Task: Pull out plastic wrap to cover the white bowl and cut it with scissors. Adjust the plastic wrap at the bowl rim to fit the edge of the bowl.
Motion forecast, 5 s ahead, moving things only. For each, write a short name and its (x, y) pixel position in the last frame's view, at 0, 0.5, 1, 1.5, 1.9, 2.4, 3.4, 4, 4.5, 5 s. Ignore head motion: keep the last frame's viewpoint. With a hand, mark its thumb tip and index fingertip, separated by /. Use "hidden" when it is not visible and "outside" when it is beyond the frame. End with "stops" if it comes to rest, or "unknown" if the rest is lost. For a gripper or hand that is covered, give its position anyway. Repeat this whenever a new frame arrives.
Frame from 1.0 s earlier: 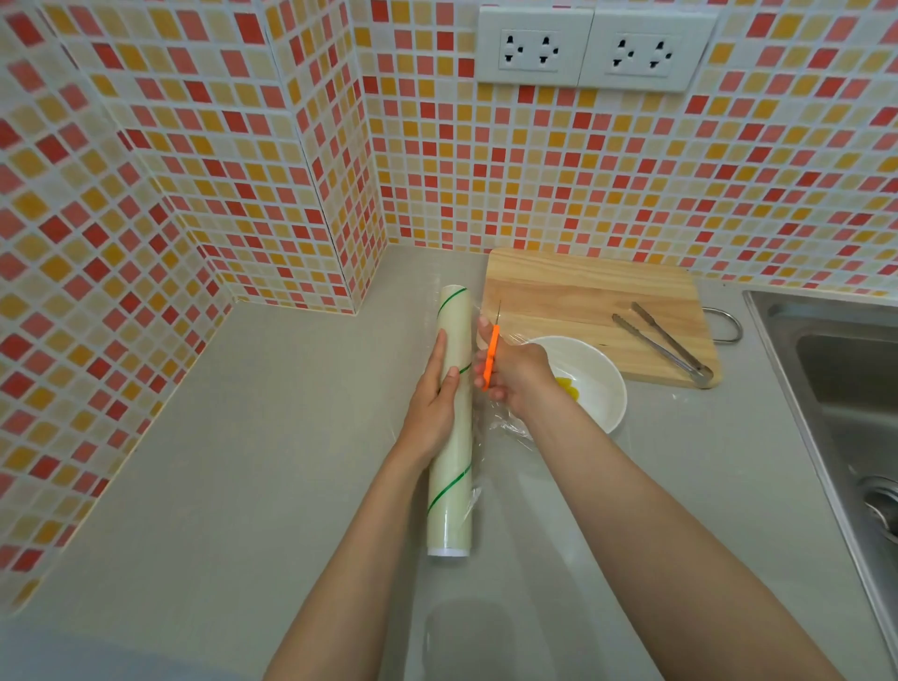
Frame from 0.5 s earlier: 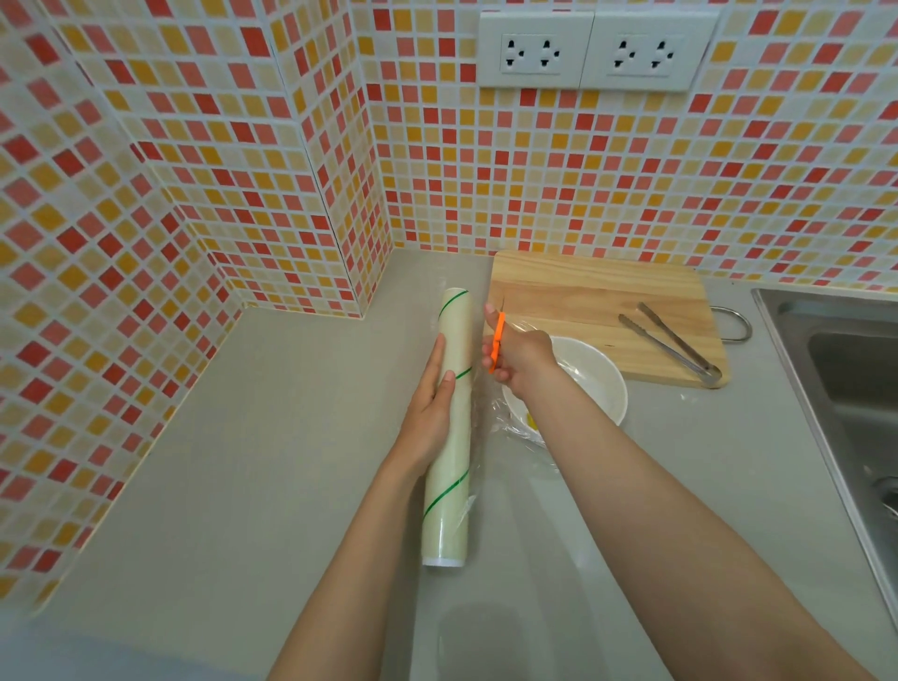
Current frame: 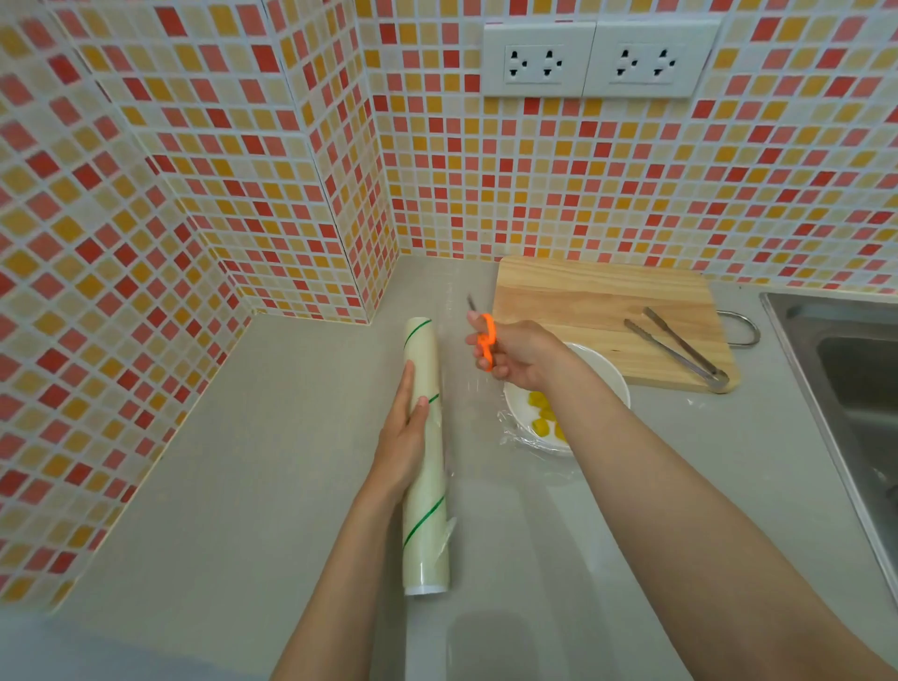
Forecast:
plastic wrap roll with green stripes: (425, 452) (443, 449) (445, 447) (437, 449) stops
orange-handled scissors: (484, 329) (685, 413) (692, 448) (685, 450) (720, 453) stops
white bowl with yellow fruit pieces: (565, 397) (565, 397) (565, 397) (565, 397) (565, 397) (574, 412) (564, 417) (570, 432) (575, 442) (584, 435)
clear plastic wrap sheet: (549, 404) (549, 404) (549, 404) (549, 404) (561, 403) (564, 419) (559, 423) (563, 437) (571, 442) (584, 436)
left hand: (424, 396)/(410, 360) (461, 417)/(461, 365) (466, 426)/(447, 370) (505, 397)/(486, 352) (506, 395)/(482, 374) (506, 358)/(492, 344) (518, 344)/(517, 336) (530, 383)/(518, 335) (516, 338)/(521, 319) (527, 378)/(528, 342)
right hand: (463, 319)/(471, 343) (679, 432)/(686, 430) (702, 474)/(705, 464) (702, 474)/(700, 471) (669, 422)/(678, 405) (638, 390)/(622, 387) (613, 373)/(604, 396) (603, 377)/(619, 397) (605, 376)/(613, 394) (643, 368)/(605, 352)

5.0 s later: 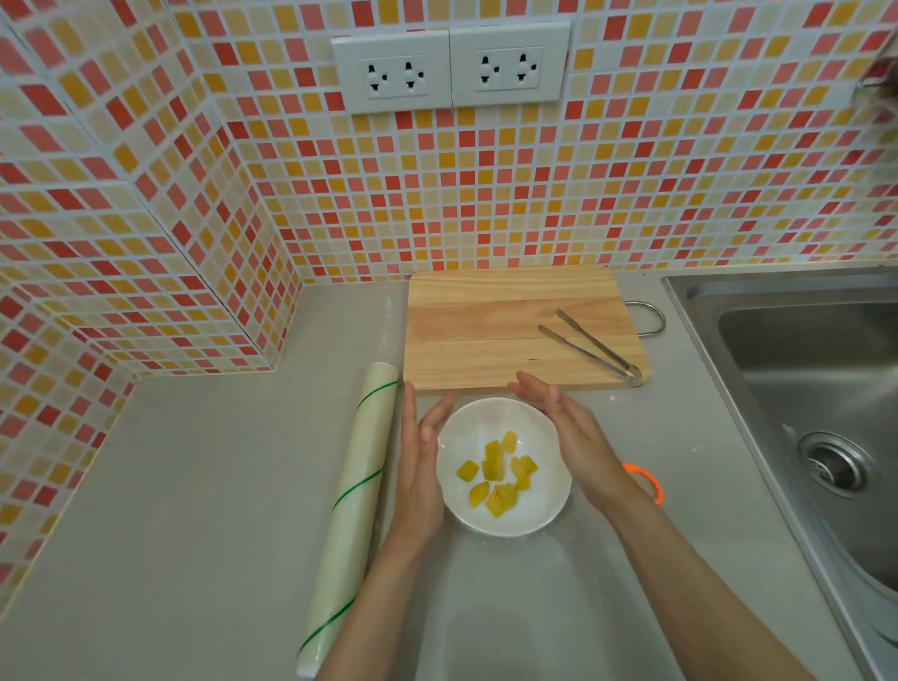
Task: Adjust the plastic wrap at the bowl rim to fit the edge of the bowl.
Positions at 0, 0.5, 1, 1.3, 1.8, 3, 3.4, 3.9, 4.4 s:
white bowl with yellow fruit pieces: (502, 466) (501, 466) (498, 461) (492, 461) (493, 464) (507, 475) (501, 460) (500, 446) (502, 436)
clear plastic wrap sheet: (502, 466) (501, 466) (498, 461) (491, 461) (493, 464) (507, 475) (501, 460) (500, 446) (502, 435)
left hand: (432, 419)/(428, 379) (430, 410)/(433, 383) (424, 437)/(433, 409) (413, 436)/(426, 409) (431, 459)/(450, 431) (425, 431)/(423, 405) (428, 434)/(440, 408) (435, 405)/(468, 389) (434, 398)/(463, 378)
right hand: (549, 387)/(515, 370) (568, 387)/(504, 397) (580, 427)/(538, 410) (569, 421)/(548, 403) (572, 422)/(545, 401) (587, 451)/(564, 421) (579, 425)/(555, 398) (563, 399)/(536, 381) (558, 395)/(535, 375)

